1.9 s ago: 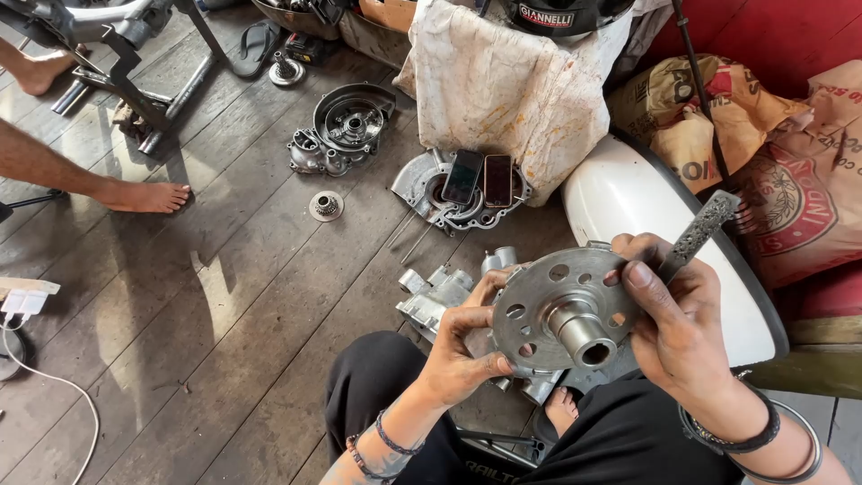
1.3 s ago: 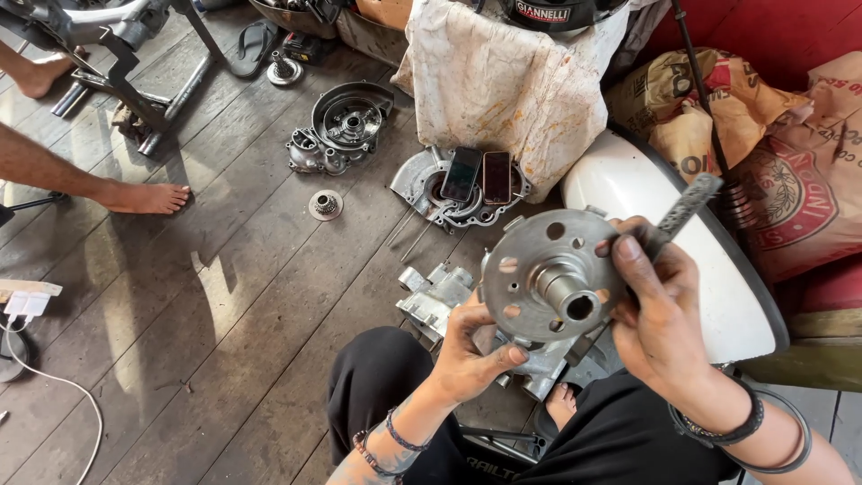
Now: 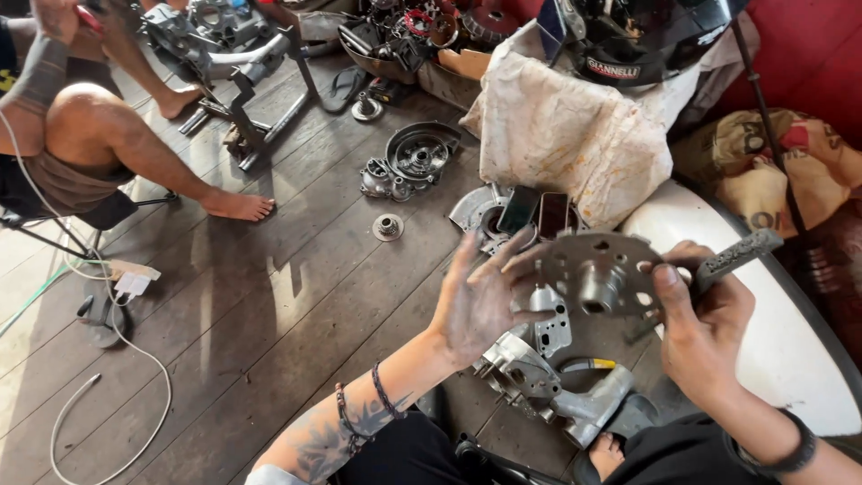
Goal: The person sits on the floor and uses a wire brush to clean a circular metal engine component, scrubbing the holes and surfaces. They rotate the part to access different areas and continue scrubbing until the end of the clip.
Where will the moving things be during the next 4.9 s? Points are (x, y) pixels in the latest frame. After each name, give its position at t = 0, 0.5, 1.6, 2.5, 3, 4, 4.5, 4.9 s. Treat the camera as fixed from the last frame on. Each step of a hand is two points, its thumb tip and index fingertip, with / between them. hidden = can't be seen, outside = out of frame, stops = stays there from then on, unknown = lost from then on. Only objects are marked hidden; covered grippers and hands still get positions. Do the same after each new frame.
round perforated metal clutch plate: (597, 276) (525, 278) (501, 295) (508, 315) (511, 360) (572, 326) (568, 341) (575, 355)
long dark gray scrubbing strip: (703, 276) (596, 304) (618, 294) (628, 290) (650, 319) (678, 324) (677, 334) (688, 321)
left hand: (468, 234)/(535, 227) (501, 226)/(547, 218) (470, 302)/(520, 216) (477, 326)/(526, 226) (476, 399)/(538, 292) (544, 314)/(569, 260) (547, 309)/(552, 314) (544, 317)/(574, 299)
right hand: (657, 274)/(658, 270) (539, 316)/(541, 282) (592, 298)/(588, 279) (578, 330)/(583, 303) (562, 359)/(577, 330) (624, 327)/(612, 299) (628, 346)/(620, 304) (669, 326)/(673, 305)

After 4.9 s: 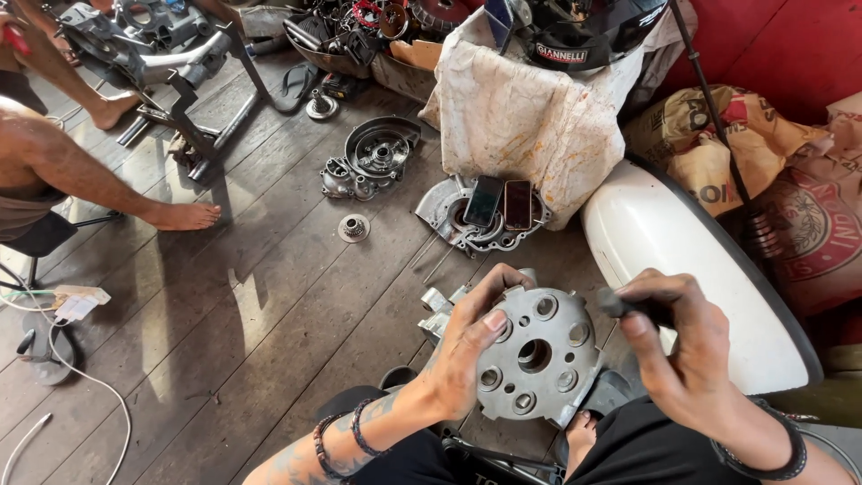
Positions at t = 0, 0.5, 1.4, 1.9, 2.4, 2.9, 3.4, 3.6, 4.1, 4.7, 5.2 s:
round perforated metal clutch plate: (535, 354) (531, 364) (513, 369) (515, 356) (512, 348) (498, 361) (501, 371) (506, 371) (506, 372) (516, 373) (509, 367)
long dark gray scrubbing strip: (640, 310) (638, 353) (615, 338) (614, 366) (609, 352) (631, 352) (617, 383) (617, 387) (628, 358) (632, 356) (625, 300)
left hand: (500, 321)/(531, 299) (505, 367)/(554, 309) (508, 417)/(543, 325) (538, 400)/(546, 355) (527, 395)/(533, 338) (488, 435)/(516, 355) (497, 430)/(525, 365) (499, 431)/(526, 367) (508, 434)/(527, 367) (522, 433)/(544, 365) (494, 391)/(528, 348)
right hand: (623, 316)/(625, 296) (592, 339)/(602, 328) (578, 345)/(588, 326) (600, 375)/(605, 348) (592, 355)/(603, 331) (605, 344)/(620, 315) (605, 390)/(612, 360) (602, 400)/(598, 370) (602, 365)/(615, 331) (571, 371)/(562, 349) (577, 323)/(561, 315)

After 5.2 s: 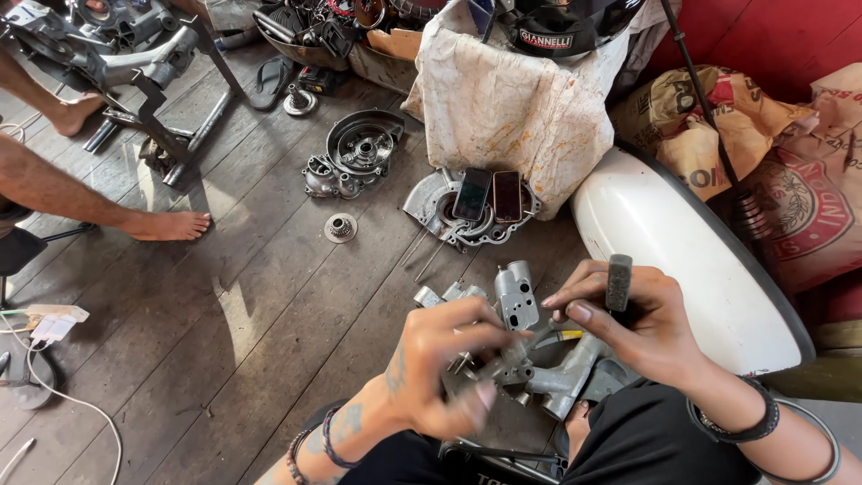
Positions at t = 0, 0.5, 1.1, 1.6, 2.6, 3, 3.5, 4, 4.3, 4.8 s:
round perforated metal clutch plate: (501, 366) (481, 356) (500, 343) (457, 308) (478, 321) (477, 321) (477, 321) (472, 328) (467, 320) (480, 316)
long dark gray scrubbing strip: (618, 290) (655, 291) (656, 285) (679, 286) (640, 286) (640, 286) (640, 282) (632, 280) (659, 311) (629, 295)
left hand: (487, 393)/(520, 345) (446, 294)/(467, 309) (459, 301)/(477, 289) (403, 289)/(417, 263) (447, 298)/(460, 277) (430, 302)/(443, 274) (430, 301)/(443, 277) (422, 310)/(438, 281) (414, 303)/(431, 272) (434, 300)/(445, 270)
right hand: (569, 315)/(553, 308) (620, 323)/(601, 319) (592, 290)/(581, 279) (610, 283)/(604, 266) (563, 296)/(560, 271) (573, 324)/(569, 276) (575, 316)/(571, 280) (584, 307)/(580, 272) (615, 324)/(618, 286) (610, 303)/(614, 260)

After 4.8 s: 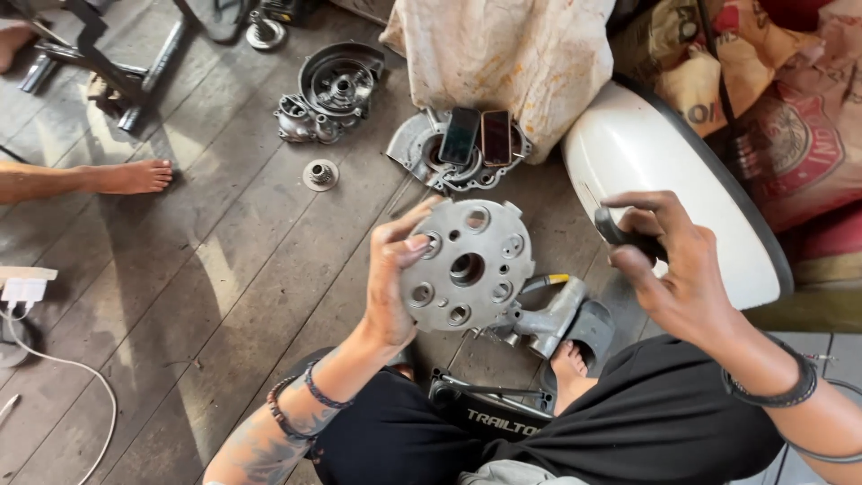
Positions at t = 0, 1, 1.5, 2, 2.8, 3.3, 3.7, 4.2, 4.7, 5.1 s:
round perforated metal clutch plate: (466, 267) (497, 255) (494, 227) (501, 238) (475, 221) (499, 229) (497, 231) (495, 220) (511, 234) (504, 240)
long dark gray scrubbing strip: (628, 240) (603, 280) (600, 250) (600, 265) (598, 222) (592, 253) (563, 270) (576, 262) (581, 258) (555, 297)
left hand: (415, 251)/(427, 217) (451, 232)/(475, 190) (446, 198)/(468, 211) (461, 209)/(479, 179) (421, 241)/(450, 169) (454, 257)/(487, 195) (458, 242)/(500, 199) (429, 235)/(460, 156) (457, 252)/(494, 201) (453, 263)/(497, 213)
right hand: (607, 249)/(613, 201) (539, 293)/(543, 282) (537, 271)/(546, 257) (534, 284)/(544, 276) (592, 234)/(614, 185) (582, 245)/(584, 199) (549, 268)/(540, 242) (558, 254)/(551, 227) (560, 249)/(553, 219) (539, 289)/(524, 269)

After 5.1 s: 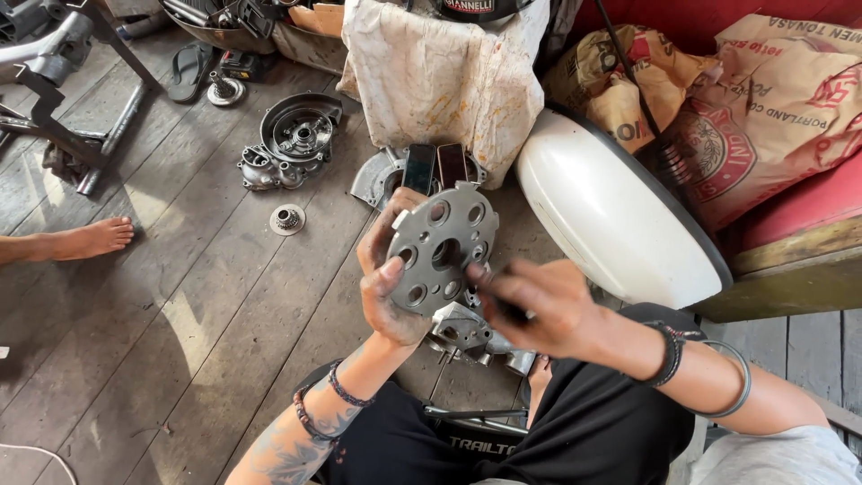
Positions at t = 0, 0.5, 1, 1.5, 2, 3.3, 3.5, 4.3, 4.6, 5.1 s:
long dark gray scrubbing strip: (501, 302) (513, 284) (510, 312) (481, 335) (470, 337) (473, 282) (479, 301) (472, 322) (469, 323) (474, 314)
left hand: (401, 274)/(438, 230) (393, 266)/(436, 227) (414, 260)/(455, 214) (393, 249)/(424, 199) (377, 258)/(419, 214) (430, 221)/(441, 195) (442, 212)/(454, 188) (435, 210)/(452, 193) (429, 211)/(444, 184) (423, 213)/(444, 189)
right hand: (487, 297)/(471, 280) (499, 282)/(485, 256) (498, 304)/(479, 284) (463, 328)/(439, 304) (453, 333)/(427, 310) (463, 282)/(444, 253) (462, 302)/(436, 281) (456, 317)/(432, 297) (450, 318)/(423, 298) (460, 307)/(427, 285)

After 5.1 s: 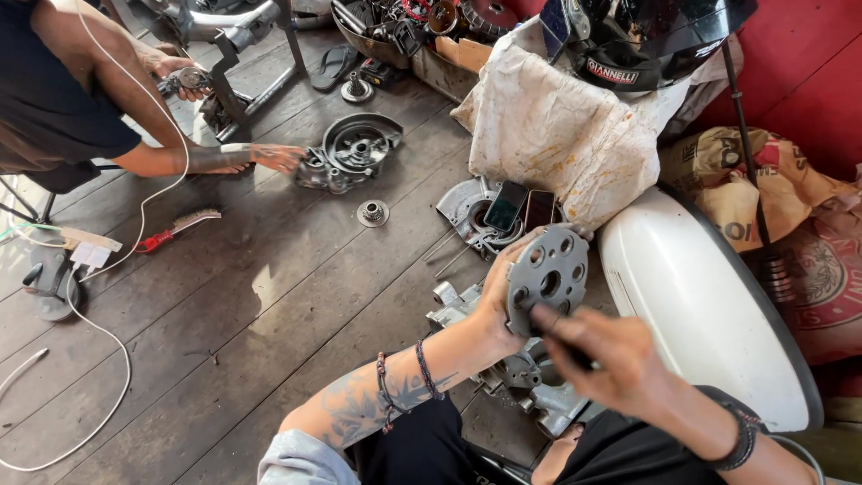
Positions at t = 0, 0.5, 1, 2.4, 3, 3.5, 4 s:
round perforated metal clutch plate: (550, 282) (550, 287) (553, 289) (562, 296) stops
long dark gray scrubbing strip: (571, 350) (585, 339) (589, 343) (615, 339) (618, 338) (596, 375) (598, 370)
left hand: (550, 244)/(574, 229) (546, 257)/(583, 237) (550, 245)/(578, 237) (570, 269)/(591, 255) (569, 252)/(600, 251) stops
right hand: (553, 341)/(538, 308) (568, 335)/(559, 308) (573, 336)/(564, 310) (596, 333)/(592, 309) (599, 330)/(594, 305) (580, 359)/(564, 344) (580, 357)/(570, 338)

